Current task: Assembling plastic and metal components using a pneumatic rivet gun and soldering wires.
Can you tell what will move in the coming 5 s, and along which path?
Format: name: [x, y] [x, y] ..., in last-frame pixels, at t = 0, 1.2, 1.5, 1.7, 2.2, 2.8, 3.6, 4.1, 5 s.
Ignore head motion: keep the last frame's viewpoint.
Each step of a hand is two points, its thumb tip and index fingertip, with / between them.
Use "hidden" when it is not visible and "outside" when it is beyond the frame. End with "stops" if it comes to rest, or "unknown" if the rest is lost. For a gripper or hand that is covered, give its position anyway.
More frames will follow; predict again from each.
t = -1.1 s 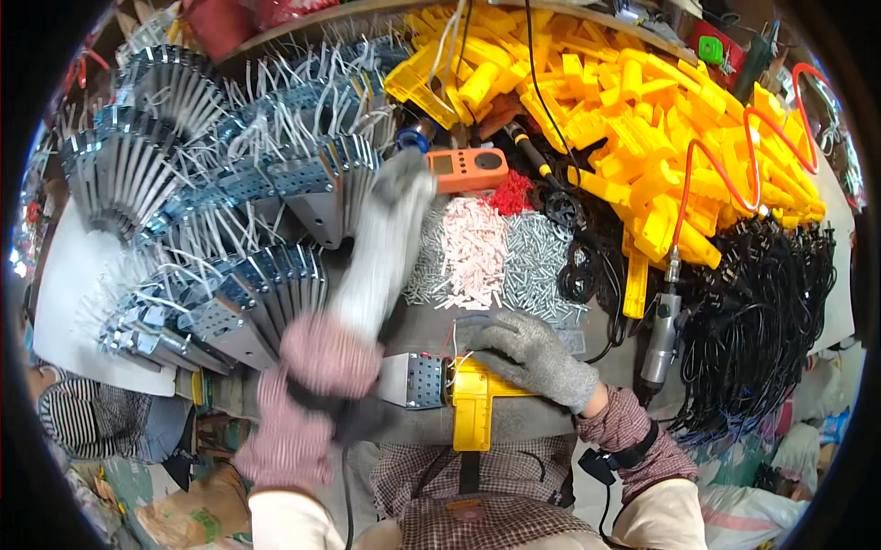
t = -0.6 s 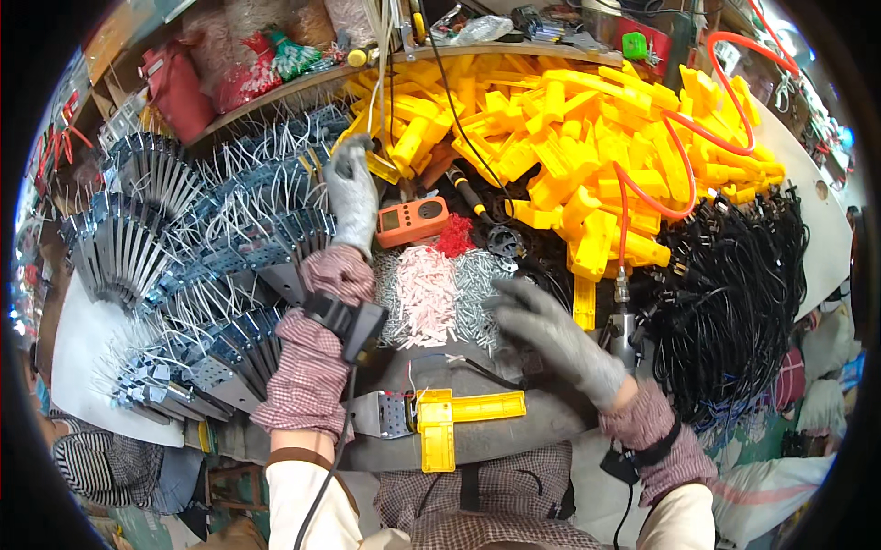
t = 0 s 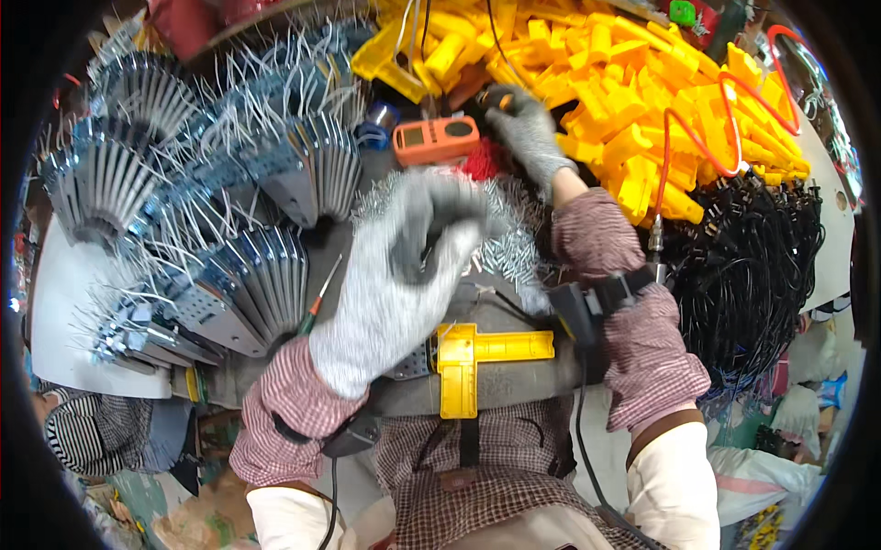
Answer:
black and yellow soldering iron: [493, 99] [494, 195] [494, 203] [488, 210] [489, 212] [489, 209] [499, 228] [499, 231] [539, 130]
left hand: [455, 219]/[464, 197] [441, 332]/[443, 301] [411, 313]/[415, 289] [420, 311]/[420, 294] [420, 315]/[421, 269] [424, 310]/[428, 267] [429, 337]/[430, 308] [437, 334]/[437, 304] [418, 379]/[412, 337]
right hand: [485, 106]/[492, 93] [511, 130]/[496, 152] [500, 138]/[490, 164] [492, 147]/[483, 165] [489, 149]/[482, 164] [485, 159]/[481, 163] [502, 159]/[489, 170] [497, 166]/[487, 173] [597, 133]/[576, 129]

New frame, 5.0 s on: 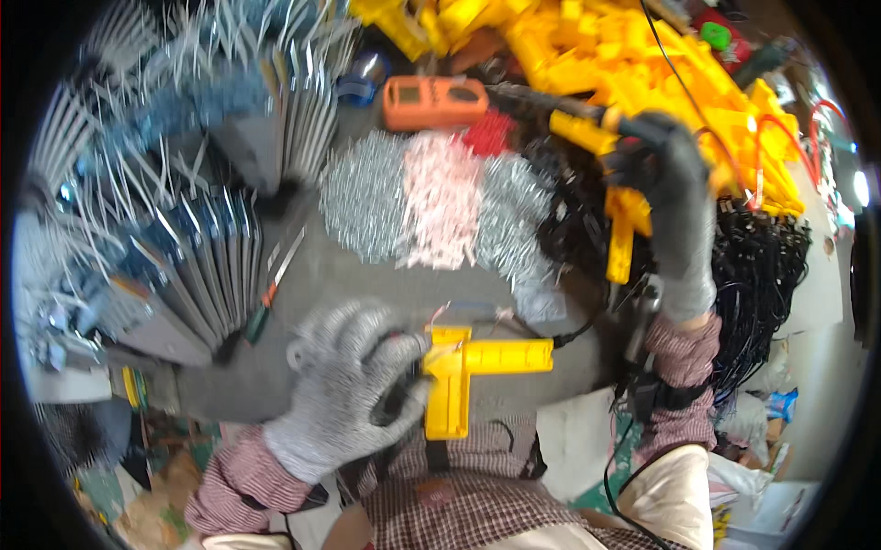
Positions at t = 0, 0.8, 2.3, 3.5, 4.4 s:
black and yellow soldering iron: [600, 117] [526, 129] [536, 96] [512, 89] [512, 89]
left hand: [408, 392]/[407, 343] [414, 403]/[393, 317] [412, 400]/[394, 323] [494, 323]/[503, 303] [475, 351]/[468, 338]
right hand: [662, 139]/[633, 127] [551, 162]/[535, 147] [552, 143]/[542, 126] [554, 135]/[563, 88] [511, 341]/[498, 325]

